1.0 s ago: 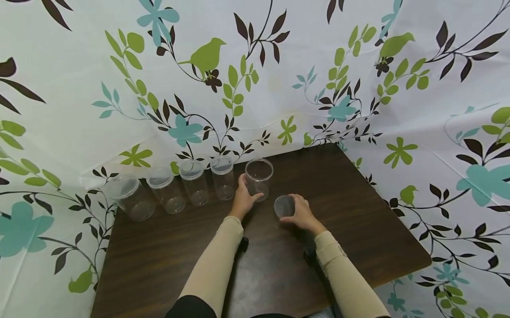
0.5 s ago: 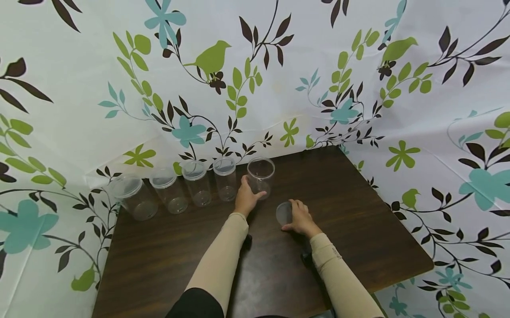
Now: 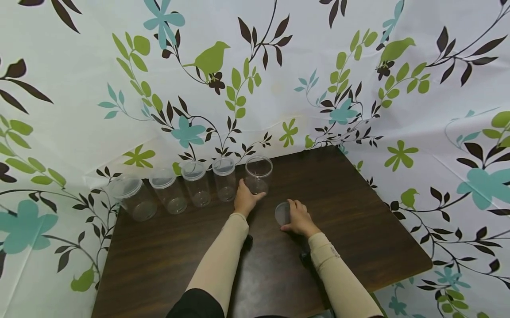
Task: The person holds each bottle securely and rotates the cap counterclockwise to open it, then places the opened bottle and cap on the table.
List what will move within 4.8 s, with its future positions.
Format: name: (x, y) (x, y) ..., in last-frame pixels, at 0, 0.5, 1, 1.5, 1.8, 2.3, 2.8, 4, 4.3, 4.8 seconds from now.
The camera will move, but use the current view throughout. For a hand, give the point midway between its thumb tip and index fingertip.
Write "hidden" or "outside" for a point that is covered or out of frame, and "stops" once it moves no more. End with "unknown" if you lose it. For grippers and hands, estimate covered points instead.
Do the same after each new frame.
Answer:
narrow clear plastic jar: (226, 181) (226, 181) (226, 181) (226, 181) (224, 178) (226, 180) (222, 186) (222, 209) (221, 211) (219, 213)
small translucent lid: (223, 165) (223, 165) (223, 165) (223, 165) (223, 165) (224, 166) (220, 170) (230, 190) (229, 192) (225, 193)
left hand: (250, 186) (244, 201) (220, 199) (221, 186) (222, 182) (224, 185) (218, 193) (218, 217) (219, 220) (220, 223)
right hand: (283, 216) (284, 215) (284, 214) (284, 216) (285, 216) (285, 216) (283, 216) (228, 190) (222, 194) (217, 195)

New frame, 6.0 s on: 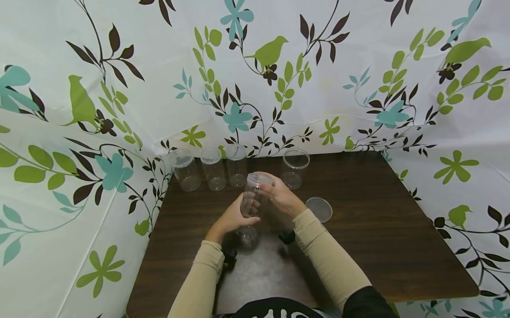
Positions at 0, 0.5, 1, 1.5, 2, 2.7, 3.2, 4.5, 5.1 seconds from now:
left hand: (255, 209) (247, 202) (254, 208) (251, 204) (252, 205) stops

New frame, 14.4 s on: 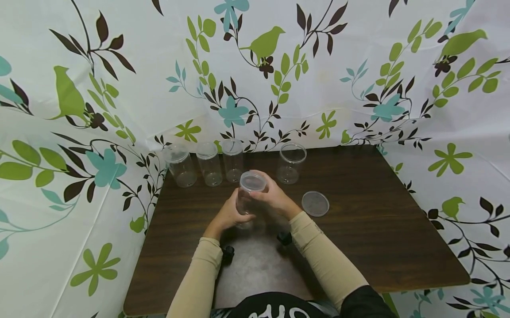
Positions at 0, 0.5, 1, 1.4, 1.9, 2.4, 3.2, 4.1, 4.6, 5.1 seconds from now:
narrow clear plastic jar: (249, 194) (246, 192) (247, 194) (249, 194) (247, 191) (247, 187) (256, 178) (262, 168) (264, 163) (264, 161)
small translucent lid: (253, 181) (251, 179) (251, 180) (253, 180) (273, 170) (284, 178) (284, 201) (285, 210) stops
left hand: (249, 204) (247, 203) (247, 204) (249, 204) (246, 198) (243, 193) (251, 182) (259, 171) (260, 166) (257, 168)
right hand: (247, 182) (252, 180) (250, 183) (247, 181) (271, 167) (285, 178) (277, 201) (277, 214) stops

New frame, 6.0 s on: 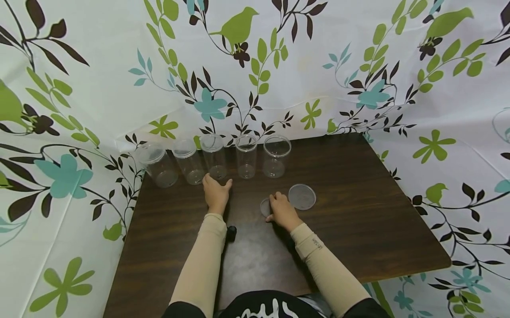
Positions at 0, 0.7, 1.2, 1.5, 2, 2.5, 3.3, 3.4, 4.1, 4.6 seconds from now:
medium clear jar with lid: (215, 157) (215, 157) (215, 157) (216, 156) (216, 160) (208, 172) (219, 181) (219, 182) (226, 191) (225, 194)
left hand: (216, 177) (214, 167) (212, 163) (213, 161) (216, 167) (208, 180) (217, 192) (217, 193) (226, 204) (224, 207)
right hand: (266, 211) (266, 209) (268, 210) (268, 210) (268, 210) (267, 205) (224, 170) (219, 167) (218, 169) (223, 174)

